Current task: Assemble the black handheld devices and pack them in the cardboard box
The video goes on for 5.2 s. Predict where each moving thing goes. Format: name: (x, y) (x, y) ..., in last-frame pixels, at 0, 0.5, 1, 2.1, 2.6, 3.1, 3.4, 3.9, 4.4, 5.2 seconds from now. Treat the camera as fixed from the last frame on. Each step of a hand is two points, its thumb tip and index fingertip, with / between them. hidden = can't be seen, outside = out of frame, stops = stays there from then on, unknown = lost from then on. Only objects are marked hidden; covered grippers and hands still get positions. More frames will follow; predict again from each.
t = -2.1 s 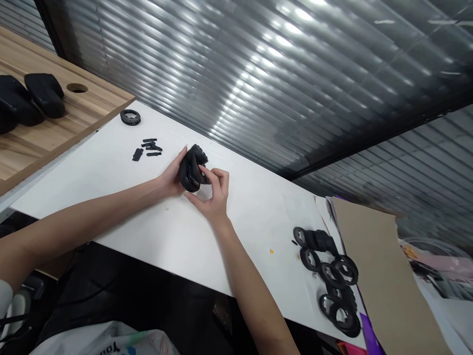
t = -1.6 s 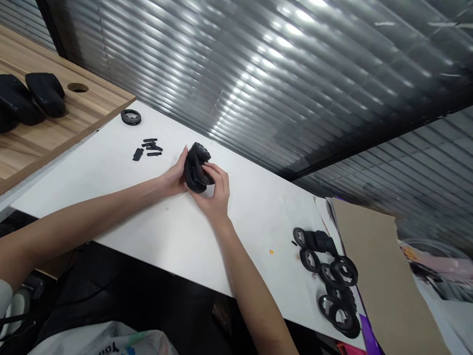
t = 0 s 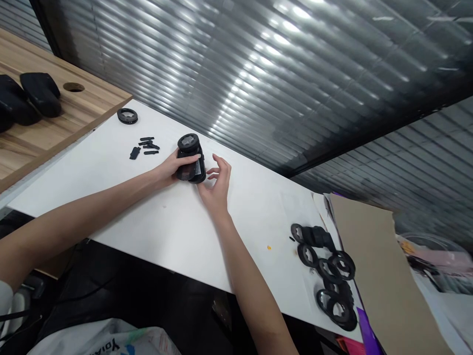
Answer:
black handheld device with round head: (190, 158) (188, 160) (192, 164) (201, 160) (200, 160) (200, 159) (201, 160) (201, 160) (197, 161) (196, 162)
black curved handle cover: (188, 170) (184, 168) (192, 177) (215, 165) (213, 164) (214, 166) (212, 166) (211, 165) (202, 174) (198, 173)
left hand: (203, 156)/(197, 152) (200, 147)/(199, 157) (205, 155)/(195, 149) (204, 164)/(196, 141) (204, 163)/(197, 141) (205, 162)/(196, 141) (205, 161)/(195, 142) (205, 160)/(196, 141) (207, 162)/(198, 147) (206, 179)/(196, 152)
right hand: (199, 177)/(211, 155) (189, 186)/(200, 157) (175, 191)/(200, 153) (222, 165)/(210, 156) (220, 167)/(209, 157) (221, 167)/(208, 156) (218, 168)/(208, 156) (215, 169)/(208, 155) (188, 180)/(204, 153) (185, 182)/(203, 152)

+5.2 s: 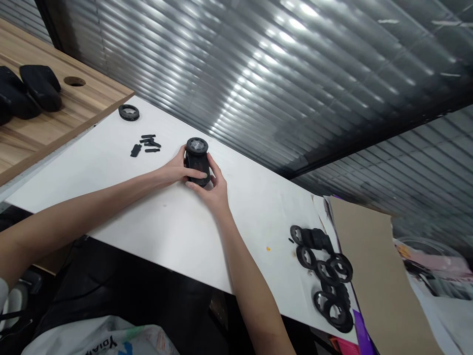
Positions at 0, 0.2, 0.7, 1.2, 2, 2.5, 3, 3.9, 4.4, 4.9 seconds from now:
black handheld device with round head: (197, 161) (197, 161) (197, 161) (197, 161) (199, 161) (199, 157) (192, 150) stops
black curved handle cover: (199, 172) (199, 172) (199, 172) (199, 172) (210, 171) (215, 161) (218, 161) (214, 158) (211, 160) (206, 161)
left hand: (207, 178)/(197, 151) (208, 177)/(197, 150) (207, 178)/(197, 150) (209, 176)/(197, 150) (208, 160)/(201, 143) (197, 142)/(193, 137) (192, 136)/(185, 133) (195, 139)/(189, 143) (197, 141)/(191, 144) (199, 142)/(193, 145)
right hand: (186, 181)/(204, 151) (186, 182)/(205, 151) (186, 182)/(205, 151) (186, 181)/(203, 152) (202, 171)/(205, 154) (229, 159)/(212, 160) (229, 162)/(222, 153) (214, 165)/(216, 152) (216, 163)/(212, 155) (215, 163)/(208, 156)

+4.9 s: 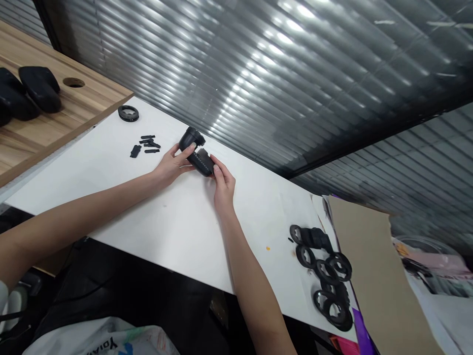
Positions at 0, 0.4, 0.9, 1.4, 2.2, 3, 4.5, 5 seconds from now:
black handheld device with round head: (194, 149) (195, 150) (196, 152) (198, 155) (195, 161) (185, 161) (194, 165) (199, 166)
black curved handle cover: (205, 162) (204, 163) (203, 165) (203, 168) (200, 175) (183, 172) (193, 181) (201, 179)
left hand: (198, 142)/(193, 145) (200, 143)/(194, 146) (202, 146)/(196, 147) (204, 151)/(199, 149) (204, 160)/(193, 144) (199, 148)/(194, 153) (208, 167)/(199, 153) (207, 160)/(204, 145)
right hand: (214, 164)/(207, 156) (213, 164)/(206, 156) (211, 164)/(205, 156) (210, 165)/(204, 156) (213, 165)/(207, 155) (199, 163)/(195, 158) (188, 171)/(195, 167) (203, 162)/(189, 177)

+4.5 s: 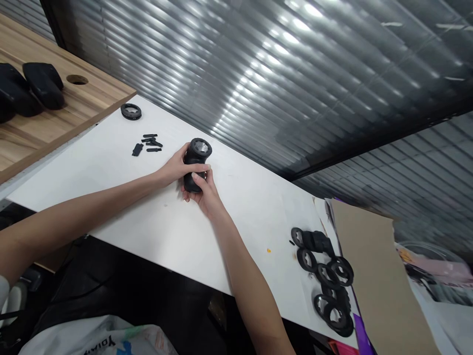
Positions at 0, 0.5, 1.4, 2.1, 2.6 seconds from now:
left hand: (210, 167)/(201, 153) (209, 160)/(206, 144) (205, 143)/(206, 144) (204, 151)/(200, 143) (205, 152)/(201, 141)
right hand: (190, 170)/(197, 167) (205, 162)/(190, 176) (204, 167)/(192, 175) (200, 168)/(195, 169) (196, 169)/(194, 166)

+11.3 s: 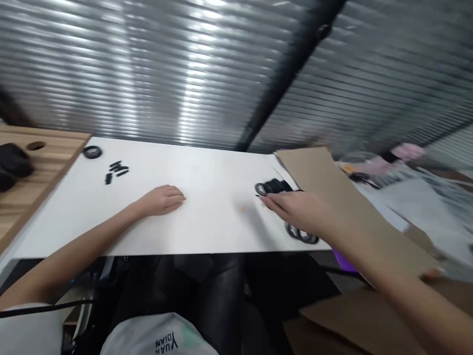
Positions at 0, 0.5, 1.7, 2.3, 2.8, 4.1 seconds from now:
black handheld device with round head: hidden hidden (181, 175) (193, 179) (194, 173) (189, 169)
left hand: (181, 201)/(185, 203) (107, 157)/(106, 154) unknown
right hand: (268, 204)/(276, 208) (182, 173)/(192, 184) (193, 161)/(193, 155) (202, 161)/(196, 163) (207, 159)/(203, 158) (191, 178)/(190, 167)

